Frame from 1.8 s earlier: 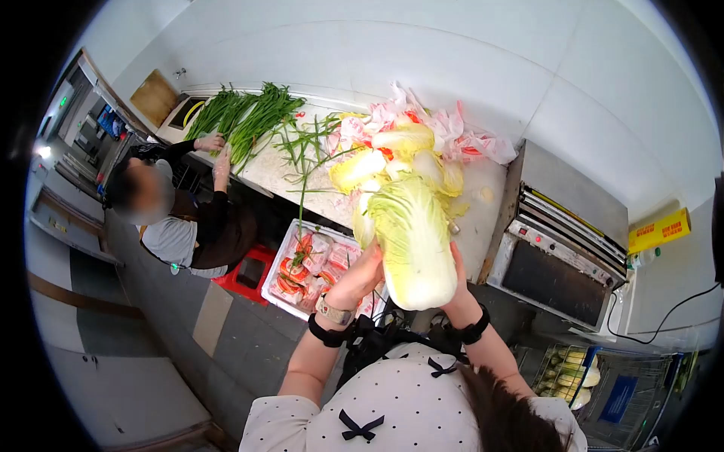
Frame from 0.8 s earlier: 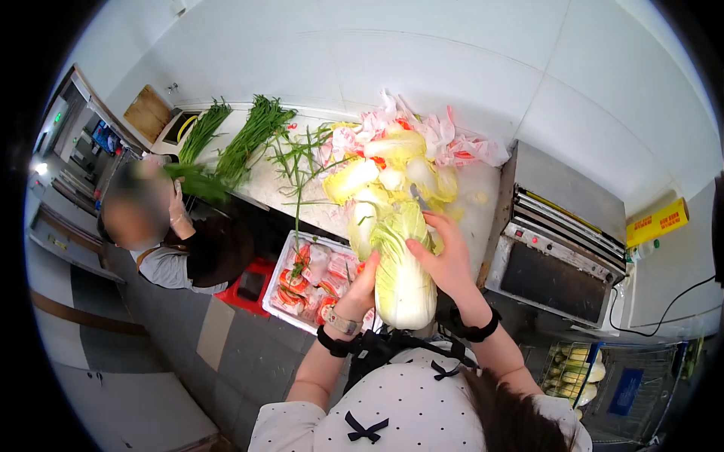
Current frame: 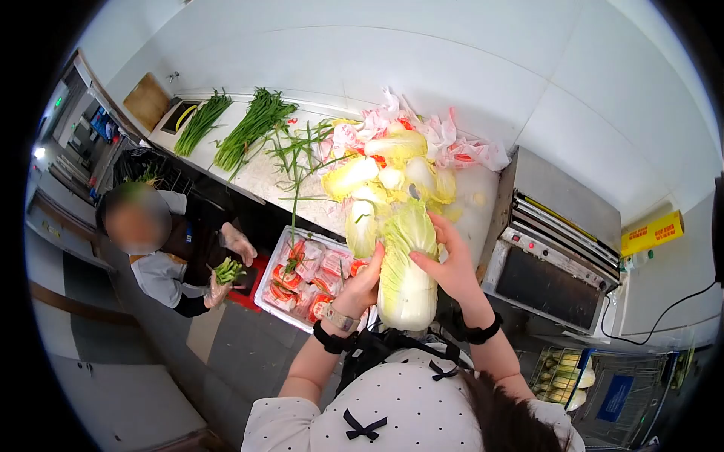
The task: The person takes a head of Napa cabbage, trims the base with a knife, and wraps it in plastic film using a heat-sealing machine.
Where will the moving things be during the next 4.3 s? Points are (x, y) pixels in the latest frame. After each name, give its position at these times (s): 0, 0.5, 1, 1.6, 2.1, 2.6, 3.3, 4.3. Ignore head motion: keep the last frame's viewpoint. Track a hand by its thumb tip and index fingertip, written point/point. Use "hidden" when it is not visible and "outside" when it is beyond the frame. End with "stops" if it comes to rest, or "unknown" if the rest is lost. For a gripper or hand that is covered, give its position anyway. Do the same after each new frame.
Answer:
head of Napa cabbage: (407, 267) (414, 244) (413, 228) (393, 225) (271, 231) (287, 264) (396, 232) (469, 228)
large outer cabbage leaf: hidden (432, 226) (435, 225) (460, 244) (407, 254) (412, 149) (401, 136) (401, 136)
left hand: (379, 240)/(407, 240) (386, 251)/(415, 247) (367, 243)/(393, 231) (361, 243)/(388, 228) (247, 250)/(265, 225) (276, 289)/(286, 272) (354, 257)/(346, 229) (376, 241)/(372, 218)
right hand: (415, 253)/(424, 216) (439, 219)/(454, 191) (480, 217)/(466, 189) (438, 328)/(437, 271) (425, 307)/(427, 278) (402, 177)/(416, 154) (427, 244)/(400, 230) (511, 250)/(465, 230)

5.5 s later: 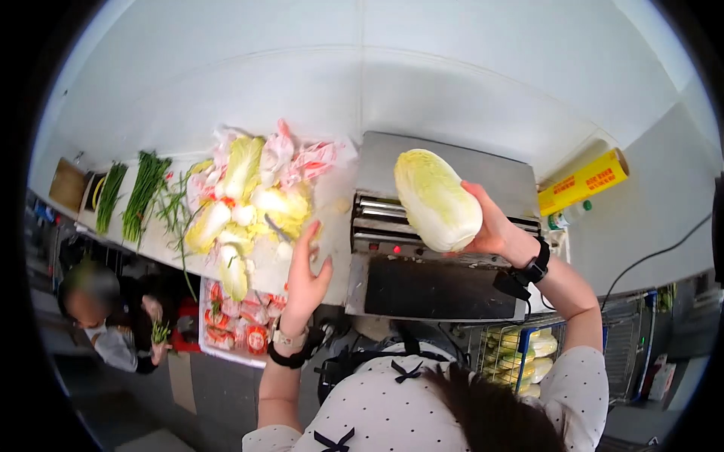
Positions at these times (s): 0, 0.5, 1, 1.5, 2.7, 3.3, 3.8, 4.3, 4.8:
head of Napa cabbage: (437, 201) (282, 336) (219, 306) (252, 303) (255, 283) stops
small knife with wooden handle: (282, 235) (282, 235) (278, 235) (272, 267) (271, 276) (266, 266) (268, 267) (272, 270) (263, 269)
left hand: (336, 255)/(322, 225) (272, 350)/(269, 314) (220, 317)/(210, 295) (254, 318)/(241, 285) (253, 299)/(247, 269) (254, 299)/(248, 270) (253, 298)/(249, 267) (251, 300)/(247, 269) (252, 301)/(247, 274)
right hand: (466, 180)/(432, 197) (291, 292)/(285, 340) (294, 249)/(294, 240) (276, 276)/(276, 266) (284, 295)/(292, 295) (276, 287)/(286, 288) stops

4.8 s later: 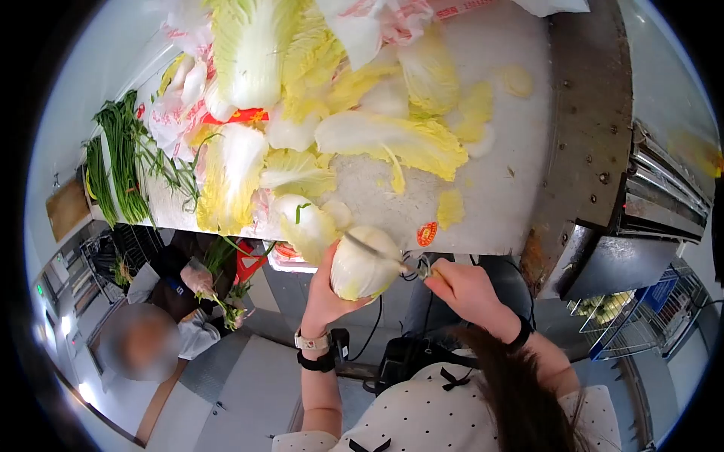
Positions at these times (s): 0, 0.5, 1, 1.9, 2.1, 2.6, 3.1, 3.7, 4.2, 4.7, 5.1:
head of Napa cabbage: (364, 264) (367, 264) (370, 266) (370, 263) (368, 266) (354, 267) (323, 293) hidden (710, 161) hidden (715, 188)
small knife with wooden handle: (396, 263) (389, 264) (384, 247) (418, 250) (402, 231) (400, 183) (410, 175) stops
left hand: (373, 298)/(341, 240) (370, 297)/(341, 242) (374, 297)/(345, 244) (374, 297)/(343, 242) (374, 299)/(339, 246) (354, 295)/(327, 252) (336, 364)/(278, 294) unknown
right hand: (426, 281)/(444, 277) (416, 286)/(438, 282) (409, 273)/(431, 269) (429, 270)/(450, 269) (425, 259)/(444, 259) (429, 220)/(425, 185) (479, 310)/(495, 276) (623, 347)/(630, 328) (660, 320)/(663, 307) (698, 289)/(701, 281) (707, 265)/(711, 258)

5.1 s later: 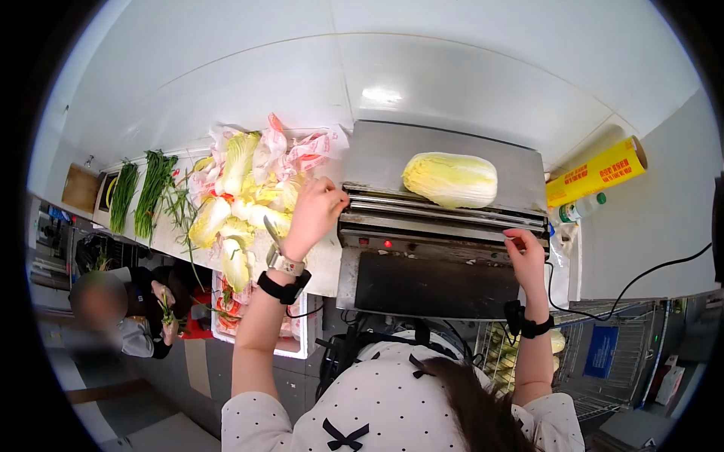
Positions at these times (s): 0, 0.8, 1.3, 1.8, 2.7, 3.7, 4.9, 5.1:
head of Napa cabbage: (450, 181) (450, 181) (448, 168) (453, 156) stops
sheet of clear plastic film: hidden hidden hidden hidden hidden (436, 203) (435, 220) (438, 232)
left hand: (344, 203)/(344, 199) (360, 193)/(360, 190) (319, 212)/(317, 206) (320, 220)/(319, 216) (327, 228)/(325, 223) (373, 206)/(376, 202) (365, 221)/(366, 216) (359, 238)/(360, 233)
right hand: (507, 242)/(508, 234) (536, 243)/(536, 236) (472, 189)/(466, 158) (507, 206)/(501, 200) (495, 213)/(496, 212) (495, 211)/(497, 205) (507, 241)/(509, 237) (514, 260)/(516, 255)

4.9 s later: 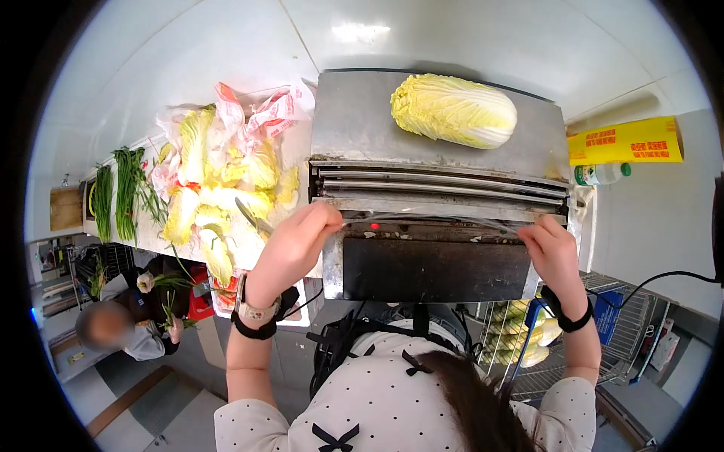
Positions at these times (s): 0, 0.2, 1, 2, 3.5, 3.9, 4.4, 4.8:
head of Napa cabbage: (454, 111) (454, 111) (454, 111) (454, 111) (455, 138) (457, 217) (438, 283) (419, 295)
sheet of clear plastic film: (432, 217) (435, 240) (445, 370) (456, 76) (448, 149) (448, 229) (435, 266) (421, 277)
left hand: (334, 227)/(334, 223) (326, 260)/(326, 257) (297, 420)/(310, 421) (403, 12)/(396, 10) (435, 160)/(423, 119) (430, 246)/(426, 184) (407, 309)/(392, 250) (401, 305)/(380, 274)
right hand: (525, 237)/(528, 233) (532, 265)/(536, 261) (550, 384)/(556, 383) (535, 44)/(527, 42) (498, 163)/(489, 110) (495, 260)/(503, 173) (468, 308)/(484, 249) (449, 311)/(461, 276)

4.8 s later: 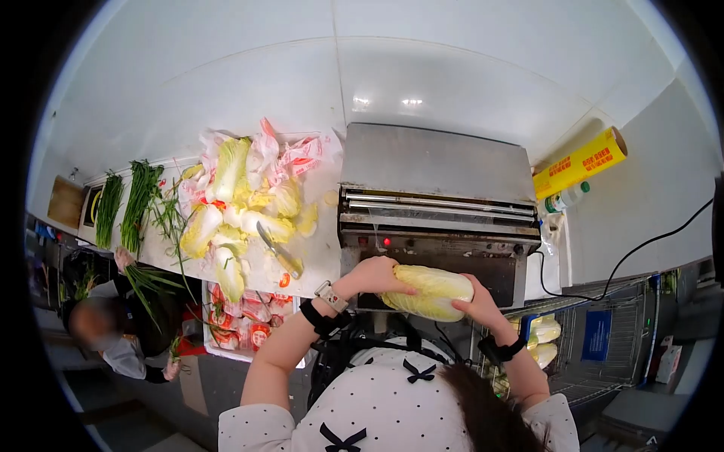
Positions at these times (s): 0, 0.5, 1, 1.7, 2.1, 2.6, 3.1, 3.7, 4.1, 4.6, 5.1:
head of Napa cabbage: (427, 292) (407, 329) (405, 339) (357, 312) (320, 313) (308, 338) (321, 343) (329, 343) (322, 341) (330, 338) (315, 320)
sheet of clear plastic film: (428, 275) (409, 329) (408, 340) (352, 299) (304, 301) (282, 301) (324, 338) (330, 341) (323, 340) (336, 336) (320, 318)
left hand: (415, 293)/(393, 277) (392, 329)/(384, 310) (391, 349)/(377, 320) (280, 285)/(283, 273) (273, 267)/(272, 266) (251, 240)/(255, 238) (346, 291)/(343, 295) (355, 329)/(376, 316) (363, 294)/(360, 299) (307, 361)/(350, 304) (296, 342)/(336, 281)
right hand: (453, 303)/(459, 277) (451, 328)/(440, 325) (386, 298)/(381, 328) (356, 288)/(347, 281) (330, 296)/(313, 285) (338, 366)/(303, 316) (338, 368)/(312, 313) (334, 357)/(338, 313) (329, 354)/(349, 317) (388, 362)/(373, 298) (333, 336)/(364, 269)

